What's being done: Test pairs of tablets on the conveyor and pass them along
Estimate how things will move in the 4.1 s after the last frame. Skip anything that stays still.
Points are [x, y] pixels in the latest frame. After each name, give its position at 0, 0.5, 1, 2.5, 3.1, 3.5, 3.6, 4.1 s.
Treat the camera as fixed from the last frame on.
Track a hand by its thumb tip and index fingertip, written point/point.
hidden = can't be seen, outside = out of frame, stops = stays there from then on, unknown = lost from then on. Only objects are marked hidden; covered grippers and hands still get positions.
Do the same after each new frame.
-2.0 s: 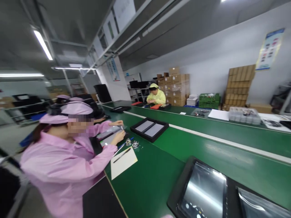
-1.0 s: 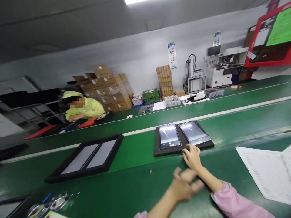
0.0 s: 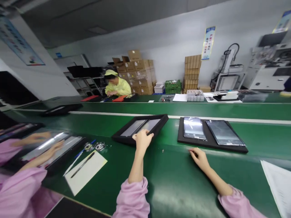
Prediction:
rimmed black foam tray with two tablets: [141, 128] [163, 161] [186, 177] [188, 181] stops
left hand: [150, 133]/[149, 135] [183, 206]/[185, 208] [156, 174]/[157, 167] [153, 189]/[151, 182] [155, 185]/[154, 173] [158, 176]/[155, 163] [168, 172]/[170, 162] [182, 168]/[183, 154]
right hand: [188, 151]/[187, 151] [190, 186]/[197, 167] [215, 177]/[213, 163] [215, 184]/[204, 184] [204, 188]/[199, 182] [208, 176]/[204, 167] [207, 166]/[204, 161] [204, 161]/[206, 164]

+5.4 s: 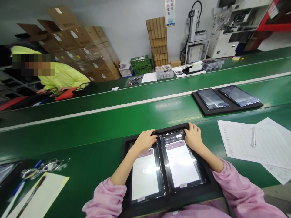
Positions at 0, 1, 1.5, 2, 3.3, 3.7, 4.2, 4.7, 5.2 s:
left hand: [154, 137]/[157, 137] [153, 139]/[155, 139] [152, 140]/[155, 138] [148, 137]/[151, 135] [147, 138]/[154, 136] [154, 165]/[159, 138] [154, 161]/[156, 147] [159, 149]/[156, 149] [155, 141]/[157, 146]
right hand: [188, 134]/[185, 132] [183, 128]/[178, 130] [172, 131]/[179, 129] [172, 132]/[180, 126] [186, 139]/[183, 129] [183, 146]/[182, 152] [191, 138]/[190, 139] [193, 142]/[191, 142] [193, 142]/[189, 139]

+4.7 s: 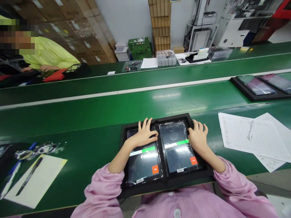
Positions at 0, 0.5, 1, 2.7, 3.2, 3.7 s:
left hand: [157, 138]/[155, 138] [155, 129]/[156, 134] [155, 130]/[158, 134] unknown
right hand: [192, 132]/[189, 132] [192, 132]/[188, 129] [192, 132]/[187, 127] unknown

